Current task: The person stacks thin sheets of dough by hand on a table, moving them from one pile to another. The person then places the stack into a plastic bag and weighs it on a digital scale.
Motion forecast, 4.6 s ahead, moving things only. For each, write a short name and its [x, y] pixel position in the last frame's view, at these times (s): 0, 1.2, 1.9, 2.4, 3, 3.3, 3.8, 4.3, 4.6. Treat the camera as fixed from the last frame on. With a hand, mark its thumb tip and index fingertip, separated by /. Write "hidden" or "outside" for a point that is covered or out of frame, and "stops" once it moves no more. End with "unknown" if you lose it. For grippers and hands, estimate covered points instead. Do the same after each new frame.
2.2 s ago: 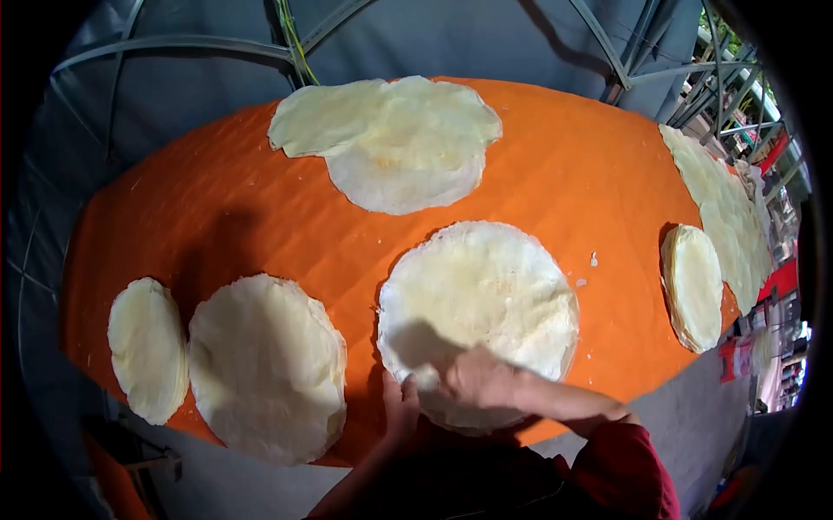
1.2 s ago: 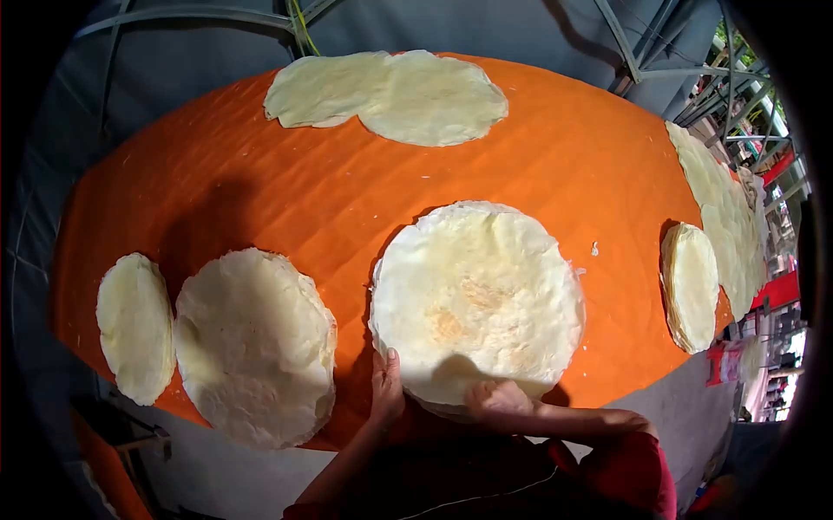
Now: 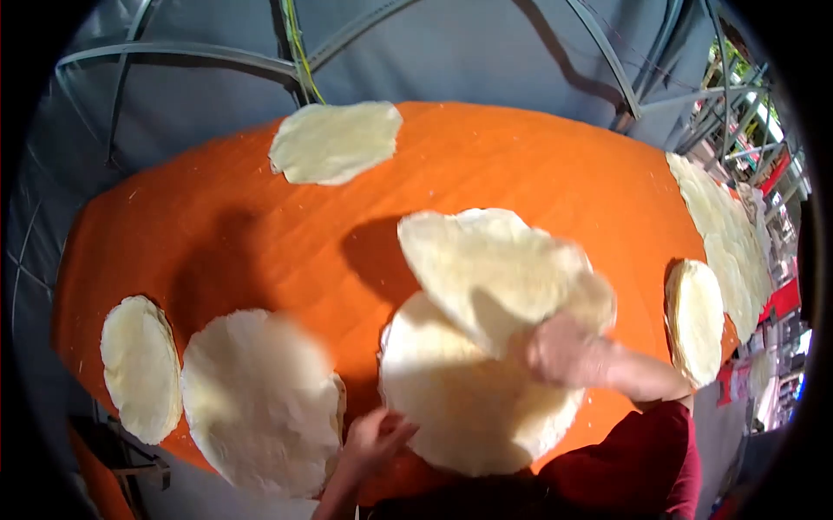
thin round dough sheet: [501, 277] [535, 352] [596, 321] [566, 347] [488, 388] [472, 382] hidden hidden hidden
thin round dough sheet: [335, 142] [335, 142] [335, 142] [335, 142] [335, 142] [335, 142] [320, 144] [385, 147] [516, 348]
left hand: [415, 427]/[406, 421] [484, 403]/[483, 383] [428, 413]/[425, 405] [401, 411]/[386, 401] [394, 393]/[375, 378] [394, 392]/[371, 380] [400, 401]/[373, 379] [398, 401]/[370, 381] [449, 415]/[442, 406]
right hand: [532, 355]/[536, 352] [500, 411]/[495, 389] [674, 296]/[658, 286] [556, 415]/[551, 392] [443, 474]/[467, 454] [434, 292]/[438, 290] [360, 175]/[357, 161] [494, 143]/[490, 143] [516, 444]/[514, 435]

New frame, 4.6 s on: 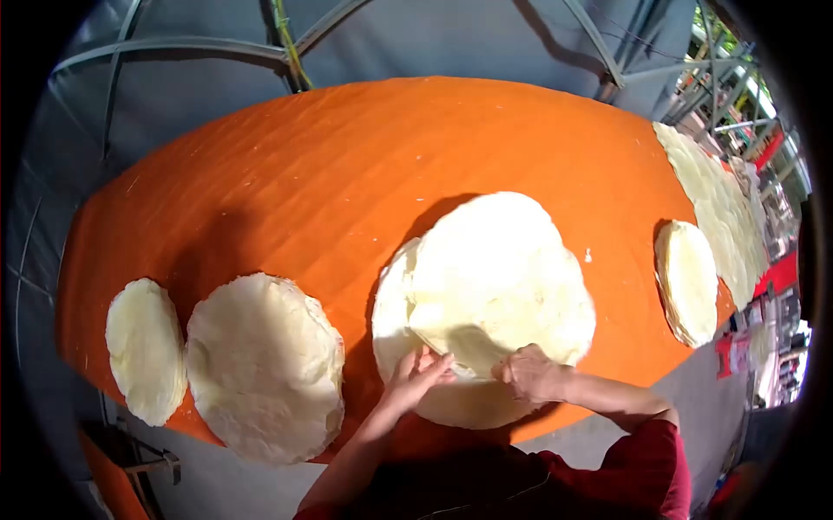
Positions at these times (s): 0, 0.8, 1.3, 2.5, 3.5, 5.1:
large stack of round dough sheets: [462, 364] [462, 364] [462, 364] [482, 325] [242, 380] [247, 352]
thin round dough sheet: [501, 286] [517, 285] [551, 240] [479, 319] hidden hidden
left hand: [442, 356]/[435, 350] [459, 345]/[452, 324] [424, 356]/[422, 348] [399, 345]/[384, 337] [236, 444]/[225, 439] [243, 441]/[232, 417]
right hand: [510, 387]/[508, 377] [478, 356]/[481, 339] [626, 199]/[627, 200] [474, 440]/[472, 399] [316, 405]/[292, 398] [277, 426]/[267, 411]

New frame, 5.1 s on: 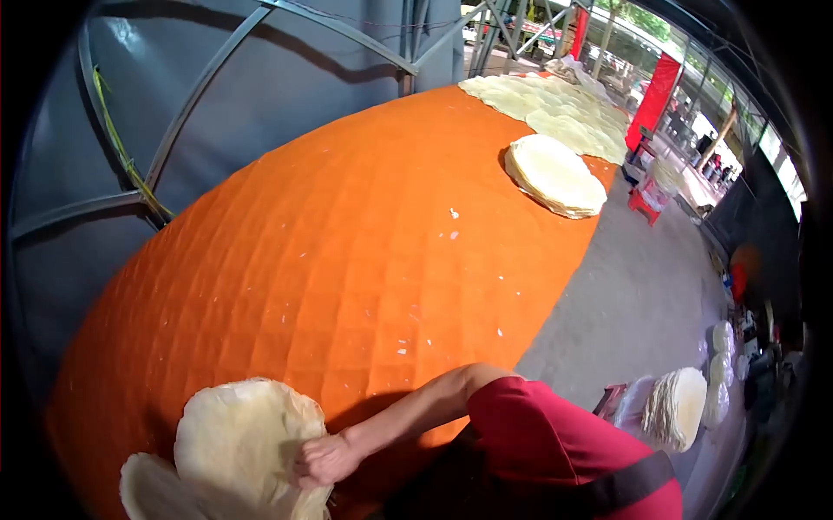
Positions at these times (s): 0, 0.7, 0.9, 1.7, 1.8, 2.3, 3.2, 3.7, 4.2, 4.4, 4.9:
large stack of round dough sheets: [250, 448] [345, 270] [432, 266] stops
thin stack of round dough sheets: [154, 491] [154, 491] [154, 491] [154, 491] [154, 491] hidden hidden [227, 484] [273, 440] [391, 336] [489, 237]
left hand: outside/[281, 519] [359, 394]/[276, 358] [443, 319]/[406, 292] [255, 495]/[250, 492] outside outside outside [245, 516]/[234, 510] [231, 510]/[233, 497] [253, 450]/[252, 432] [415, 316]/[407, 320]
right hand: [316, 490]/[299, 482] [505, 232]/[474, 213] [506, 260]/[495, 255] [565, 236]/[564, 228] [561, 232]/[558, 225] [280, 446]/[264, 433] outside [281, 387]/[280, 384] [299, 390]/[294, 379] [395, 287]/[382, 275] [479, 222]/[471, 213]

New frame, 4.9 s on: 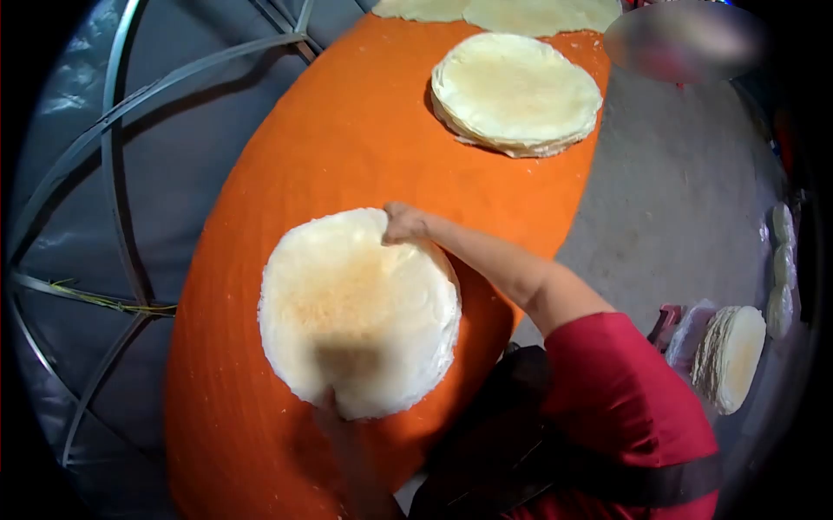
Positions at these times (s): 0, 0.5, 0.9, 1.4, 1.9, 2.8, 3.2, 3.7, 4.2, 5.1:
thick stack of round dough sheets: [515, 95] [515, 95] [515, 95] [523, 89] [521, 90] [462, 23] [489, 123] [495, 132] [411, 171] [349, 314]
left hand: [332, 390]/[338, 382] [320, 379]/[308, 375] [296, 356]/[277, 356] [483, 130]/[491, 133] [504, 126]/[503, 133] [503, 120]/[502, 112] [479, 157]/[466, 164] [483, 155]/[460, 173] [354, 227]/[315, 250] [340, 407]/[337, 412]
right hand: [383, 244]/[380, 224] [403, 249]/[405, 220] [421, 231]/[421, 195] [597, 56]/[598, 61] [577, 66]/[582, 58] outside [514, 51]/[505, 53] [527, 66]/[519, 69] [447, 77]/[427, 69] [338, 232]/[346, 208]

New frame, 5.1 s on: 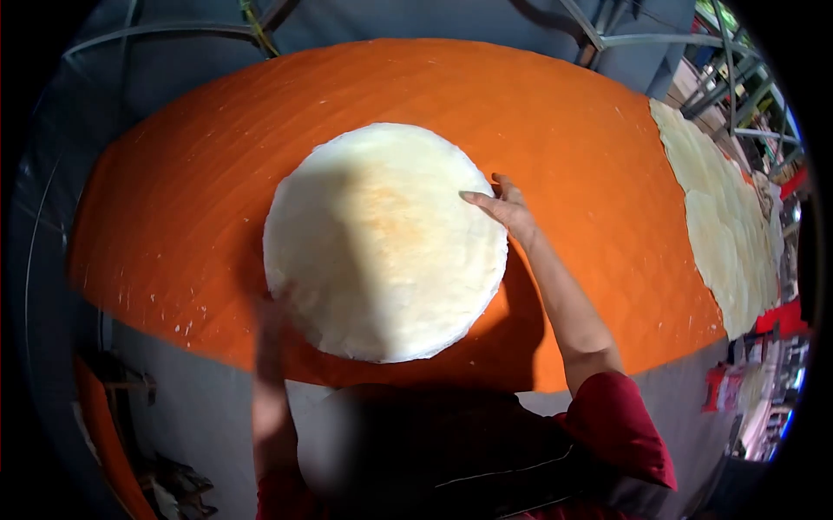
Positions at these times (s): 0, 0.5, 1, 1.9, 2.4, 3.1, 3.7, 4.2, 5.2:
large stack of round dough sheets: [385, 242] [386, 245] [378, 251] [389, 247] [407, 250] [420, 261] [446, 443] outside outside
left hand: [290, 281]/[280, 278] [288, 248]/[290, 242] [285, 243]/[292, 239] [291, 207]/[302, 193] [398, 263]/[413, 251] [438, 351]/[453, 345] unknown
right hand: [468, 194]/[487, 184] [484, 202]/[492, 197] [473, 253]/[495, 240] [469, 279]/[487, 273] [475, 295]/[474, 313] [476, 295]/[482, 295] [486, 498]/[490, 478] outside outside

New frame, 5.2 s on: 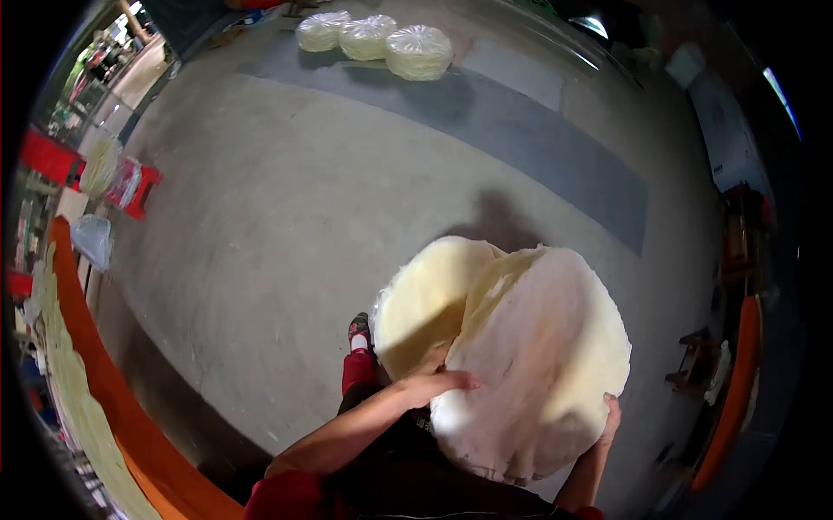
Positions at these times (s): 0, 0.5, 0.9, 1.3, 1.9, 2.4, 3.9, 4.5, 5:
large stack of round dough sheets: [534, 364] [536, 335] [536, 329] [532, 309] [533, 314] [530, 324] [523, 339] stops
clear plastic bag: [380, 312] [380, 312] [380, 312] [380, 312] [380, 312] [380, 312] [434, 298] [449, 280] [500, 257]
left hand: [484, 389]/[483, 354] [490, 325]/[477, 299] [492, 314]/[484, 301] [507, 267]/[497, 227] [505, 276]/[505, 246] [481, 319]/[461, 280] [439, 402]/[446, 400] [424, 340]/[415, 338] [472, 268]/[468, 269]
right hand: [616, 400]/[602, 383] [603, 387]/[595, 379] [601, 392]/[594, 382] [610, 375]/[592, 376] [603, 370]/[583, 372] [606, 353]/[590, 355] [537, 392]/[526, 394] [537, 366]/[528, 370] [567, 378]/[560, 382]

